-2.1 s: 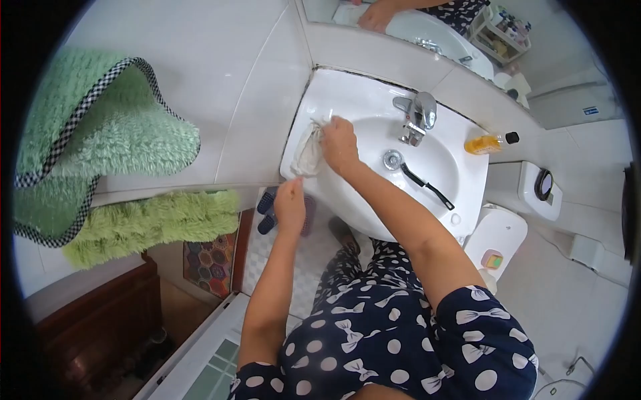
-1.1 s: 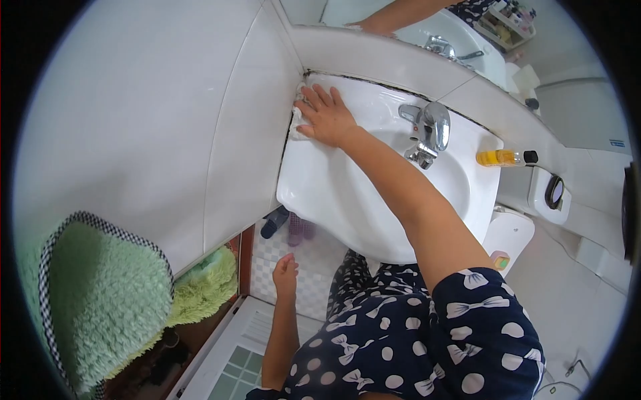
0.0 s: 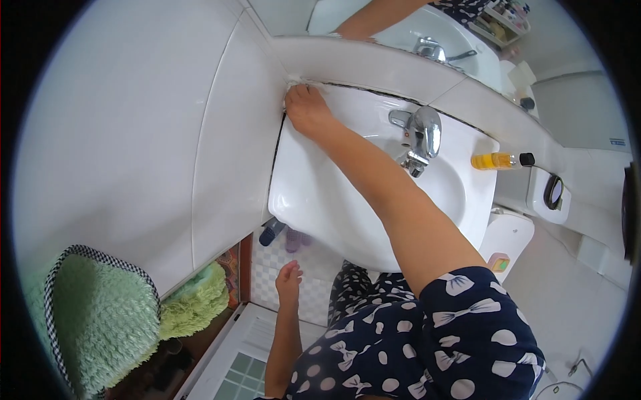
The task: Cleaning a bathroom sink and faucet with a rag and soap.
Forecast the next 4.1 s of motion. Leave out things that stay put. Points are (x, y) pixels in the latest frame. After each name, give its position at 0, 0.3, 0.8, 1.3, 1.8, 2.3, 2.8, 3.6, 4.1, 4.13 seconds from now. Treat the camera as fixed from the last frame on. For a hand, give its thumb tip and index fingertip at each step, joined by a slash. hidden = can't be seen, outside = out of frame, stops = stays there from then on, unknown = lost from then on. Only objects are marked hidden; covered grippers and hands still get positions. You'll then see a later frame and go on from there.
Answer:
white rag: (294, 85) (318, 88) (375, 88) (360, 107) (323, 174) (300, 112) (289, 117) (288, 115) (280, 177) (282, 179)
left hand: (296, 267)/(296, 261) (297, 268)/(297, 262) (293, 270)/(293, 264) (292, 285)/(292, 280) (274, 294)/(274, 288) (289, 311)/(288, 306) (291, 310)/(289, 305) (289, 316)/(287, 311) stops
right hand: (294, 112)/(294, 101) (325, 111)/(321, 95) (376, 107)/(377, 97) (357, 135)/(354, 126) (319, 164)/(313, 155) (294, 142)/(295, 120) (286, 135)/(286, 120) (295, 112)/(289, 102) (282, 207)/(274, 189) (283, 209)/(274, 192)

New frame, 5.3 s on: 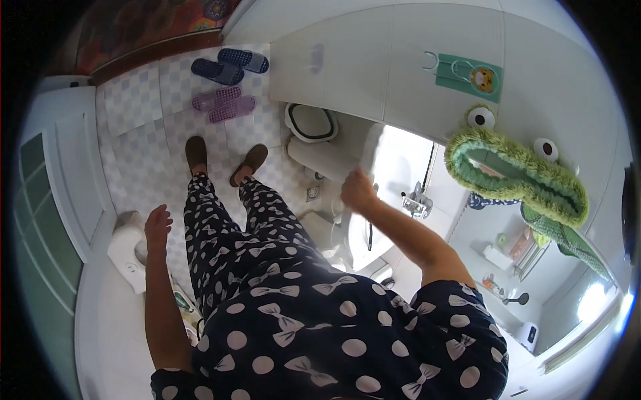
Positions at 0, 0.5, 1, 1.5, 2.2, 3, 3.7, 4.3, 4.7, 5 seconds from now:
white rag: (367, 178) (352, 137) (359, 136) (356, 131) (407, 143) (395, 132) (379, 145) (422, 147) (416, 172) (409, 157)
left hand: (165, 212)/(166, 205) (166, 211)/(166, 205) (174, 200)/(174, 194) (161, 203)/(161, 196) (182, 190)/(181, 180) (184, 193)/(183, 183) (192, 158)/(190, 152) (233, 167)/(230, 158) (206, 169)/(204, 160) (189, 170)/(187, 161)
right hand: (350, 195)/(355, 192) (362, 142)/(363, 137) (365, 154)/(363, 139) (364, 155)/(368, 133) (398, 145)/(413, 141) (375, 137)/(396, 132) (361, 161)/(381, 145) (410, 147)/(424, 143) (400, 169)/(410, 170) (399, 157)/(400, 154)

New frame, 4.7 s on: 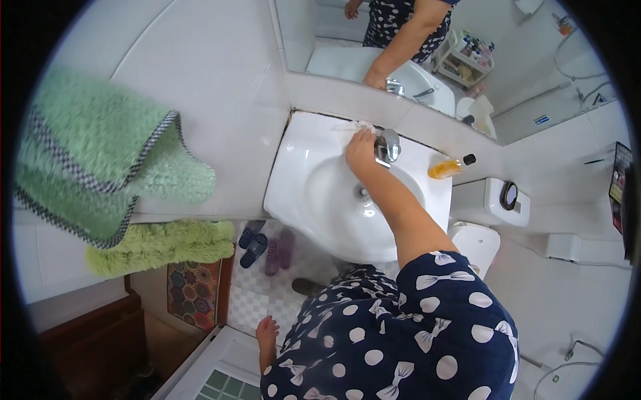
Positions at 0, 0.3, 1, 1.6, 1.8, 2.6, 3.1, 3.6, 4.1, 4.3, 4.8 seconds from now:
white rag: (361, 127) (330, 146) (335, 126) (347, 137) (347, 131) (350, 128) (301, 114) (272, 177) (298, 113) (285, 147) (266, 199)
left hand: (272, 320)/(271, 315) (269, 326)/(268, 322) (274, 328)/(272, 325) (271, 309)/(270, 304) (270, 324)/(270, 320) (267, 310)/(267, 306) (279, 334)/(278, 330) (267, 323)/(266, 319) (278, 333)/(277, 329) (280, 342)/(280, 337) (263, 320)/(262, 316)
right hand: (350, 151)/(357, 134) (325, 161)/(325, 157) (306, 146)/(319, 129) (343, 158)/(345, 145) (338, 151)/(343, 136) (345, 147)/(347, 134) (290, 136)/(291, 126) (276, 198)/(271, 194) (291, 132)/(287, 130) (280, 167)/(277, 164) (274, 214)/(270, 212)

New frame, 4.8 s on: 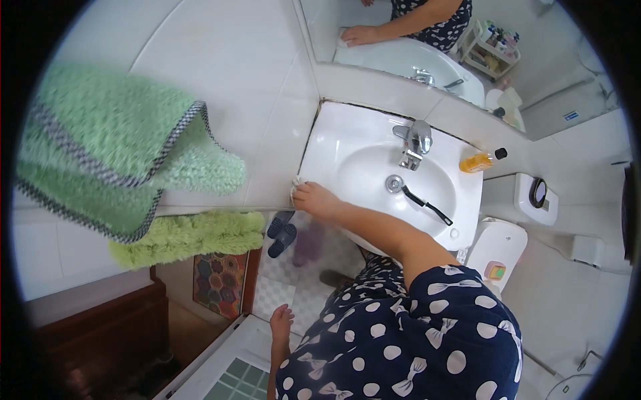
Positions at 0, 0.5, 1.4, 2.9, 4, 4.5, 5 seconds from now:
white rag: (296, 188) (325, 106) (351, 232) hidden (462, 181) (477, 222) (448, 139)
black cleaning brush: (426, 203) (426, 203) (426, 203) (426, 203) (437, 187) (428, 206) (428, 206)
left hand: (288, 309)/(287, 305) (300, 321)/(299, 316) (282, 315)/(283, 310) (446, 242)/(454, 233) (364, 229)/(361, 224) (317, 210)/(314, 199) (316, 197)/(307, 178)
right hand: (304, 204)/(300, 202) (321, 125)/(316, 124) (358, 249)/(352, 244) (411, 261)/(404, 251) (460, 199)/(457, 189) (465, 228)/(461, 223) (462, 145)/(459, 134)

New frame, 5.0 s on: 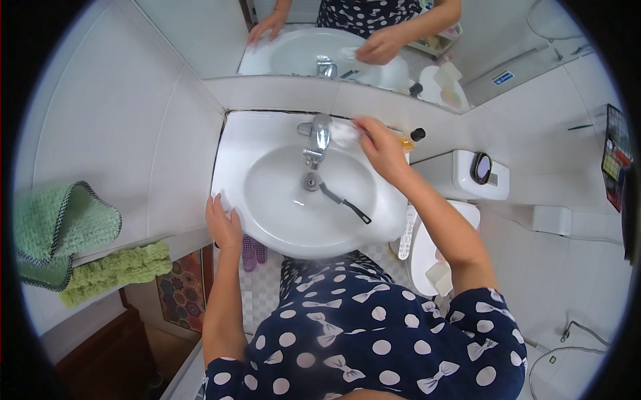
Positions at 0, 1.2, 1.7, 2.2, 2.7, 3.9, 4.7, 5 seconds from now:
white rag: (346, 132) (344, 119) (350, 122) (372, 126) (391, 130) (375, 152) (358, 145) (327, 174)
orange soap bottle with black cap: (408, 142) (408, 142) (408, 142) (400, 127) (227, 154) (217, 140) stops
left hand: (231, 211)/(219, 195) (251, 225)/(244, 209) (409, 155)/(407, 128) (404, 138)/(398, 117) (227, 161)/(212, 145) (213, 141)/(196, 134) (254, 221)/(240, 208) (278, 218)/(271, 203)
right hand: (363, 135)/(358, 123) (339, 135)/(335, 120) (336, 142)/(336, 122) (339, 141)/(341, 124) (377, 137)/(384, 130) (379, 165)/(378, 157) (348, 163)/(343, 145) (342, 170)/(331, 163)

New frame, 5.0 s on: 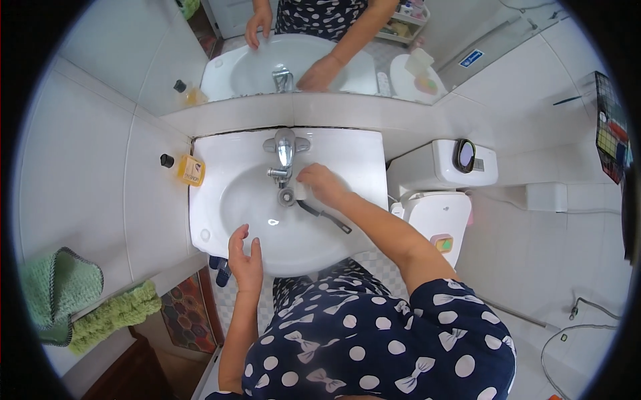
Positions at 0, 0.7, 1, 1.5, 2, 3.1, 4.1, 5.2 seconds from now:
white rag: (299, 187) (368, 147) (365, 173) (381, 187) (348, 184) (283, 221) (302, 203) (284, 219)
black cleaning brush: (322, 213) (322, 213) (322, 213) (322, 213) (322, 214) (310, 241) stops
left hand: (254, 242)/(245, 227) (262, 243)/(259, 231) (264, 245)/(261, 232) (266, 246)/(262, 235) (325, 239)/(336, 223) (272, 210)/(288, 206) (288, 199)/(293, 194) (276, 215)/(277, 212)
right hand: (314, 180)/(302, 175) (378, 157)/(372, 145) (374, 181)/(370, 166) (378, 200)/(373, 185) (359, 188)/(345, 176) (290, 223)/(279, 214) (290, 146)/(297, 146) (289, 207)/(285, 206)

